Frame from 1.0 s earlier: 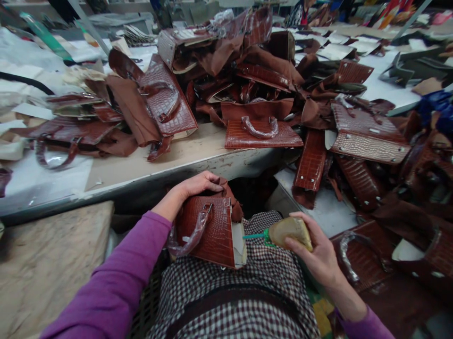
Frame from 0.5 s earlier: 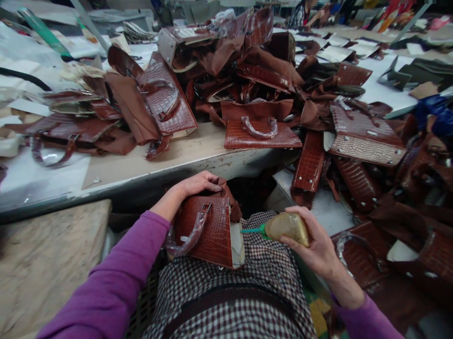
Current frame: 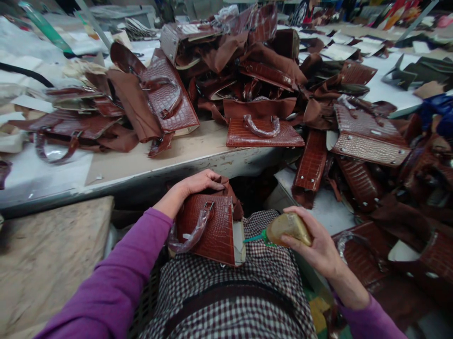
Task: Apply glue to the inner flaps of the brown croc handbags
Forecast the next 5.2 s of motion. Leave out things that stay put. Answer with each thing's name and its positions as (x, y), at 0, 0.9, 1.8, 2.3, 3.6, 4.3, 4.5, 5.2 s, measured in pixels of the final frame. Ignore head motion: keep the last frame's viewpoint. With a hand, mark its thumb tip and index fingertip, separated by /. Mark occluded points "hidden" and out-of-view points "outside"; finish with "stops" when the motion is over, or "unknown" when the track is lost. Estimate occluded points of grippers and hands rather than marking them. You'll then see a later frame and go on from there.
glue squeeze bottle with green nozzle: (286, 230) (286, 234) (291, 235) (281, 227) (281, 233) (282, 241) (285, 243) (282, 257)
brown croc handbag: (210, 227) (209, 227) (197, 229) (195, 235) (192, 246) (192, 256) (192, 256) (193, 253)
left hand: (223, 190)/(213, 189) (224, 190)/(216, 190) (197, 216)/(210, 219) (196, 228)/(209, 234) (193, 237)/(208, 241) (189, 256)/(208, 255) stops
right hand: (282, 233)/(285, 213) (284, 237)/(285, 218) (292, 234)/(295, 221) (279, 227)/(284, 215) (279, 233)/(285, 220) (280, 237)/(284, 228) (283, 240)/(288, 231) (281, 251)/(277, 247)

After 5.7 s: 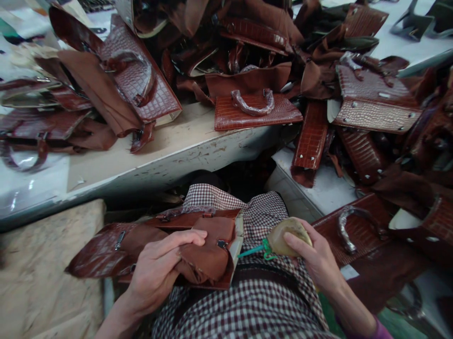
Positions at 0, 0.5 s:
glue squeeze bottle with green nozzle: (286, 237) (283, 227)
right hand: (286, 234)/(283, 224) (283, 225)/(286, 216)

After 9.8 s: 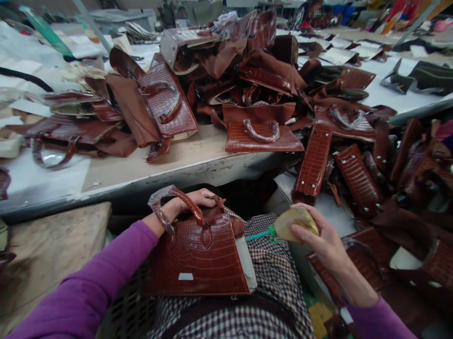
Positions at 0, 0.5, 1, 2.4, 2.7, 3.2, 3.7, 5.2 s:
glue squeeze bottle with green nozzle: (293, 225) (289, 223) (292, 232) (295, 234) (292, 228) (302, 235) (314, 244) (275, 215)
brown croc handbag: (200, 254) (201, 255) (202, 255) (203, 255) (203, 255) (203, 256) (200, 245) (200, 231)
left hand: (216, 209)/(221, 210) (218, 209)/(222, 211) (219, 209)/(224, 210) (220, 210)/(224, 211) (221, 209)/(223, 210) (221, 209)/(223, 211) (216, 222)/(219, 230) (211, 203)/(214, 207)
right hand: (291, 226)/(293, 209) (287, 228)/(288, 209) (291, 235)/(289, 216) (292, 236)/(291, 219) (291, 231)/(293, 213) (303, 233)/(296, 219) (320, 243)/(311, 228) (271, 219)/(278, 201)

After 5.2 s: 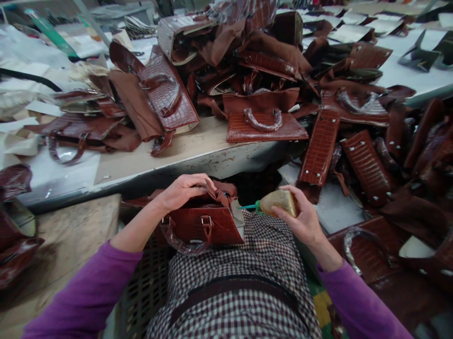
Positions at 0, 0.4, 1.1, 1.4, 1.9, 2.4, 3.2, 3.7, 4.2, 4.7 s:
glue squeeze bottle with green nozzle: (277, 203) (278, 212) (277, 218) (279, 225) (278, 229) (280, 224) (277, 225) (281, 237) (279, 251) (281, 251)
brown croc handbag: (202, 218) (202, 219) (193, 229) (189, 239) (189, 241) (189, 240) (188, 243) (186, 252) (186, 258) (187, 256)
left hand: (212, 192)/(215, 196) (212, 193)/(214, 197) (198, 224)/(203, 229) (196, 237)/(200, 241) (198, 240)/(203, 243) (197, 237)/(202, 241) (198, 244)/(202, 245) (197, 254)/(201, 257) (198, 265)/(204, 264) (197, 264)/(204, 264)
right hand: (272, 207)/(279, 190) (272, 216)/(277, 200) (275, 219)/(279, 206) (276, 225)/(277, 213) (276, 230)/(277, 216) (278, 226)/(281, 212) (274, 224)/(278, 212) (281, 235)/(283, 224) (278, 243)/(275, 243) (280, 244)/(278, 238)

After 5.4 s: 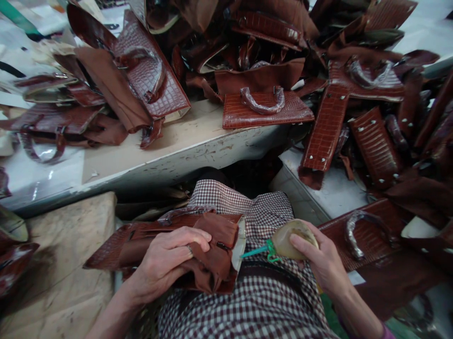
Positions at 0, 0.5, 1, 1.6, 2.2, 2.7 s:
glue squeeze bottle with green nozzle: (291, 240) (288, 238) (286, 235) (287, 233) (282, 216) (294, 223)
left hand: (200, 261)/(207, 258) (200, 263)/(206, 259) (201, 258)/(205, 256) (198, 256)/(204, 259) (200, 253)/(206, 256) (195, 246)/(205, 248)
right hand: (290, 235)/(288, 225) (288, 232)/(287, 225) (286, 235)/(290, 221) (287, 228)/(287, 222) (281, 216)/(287, 203) (298, 213)/(288, 216)

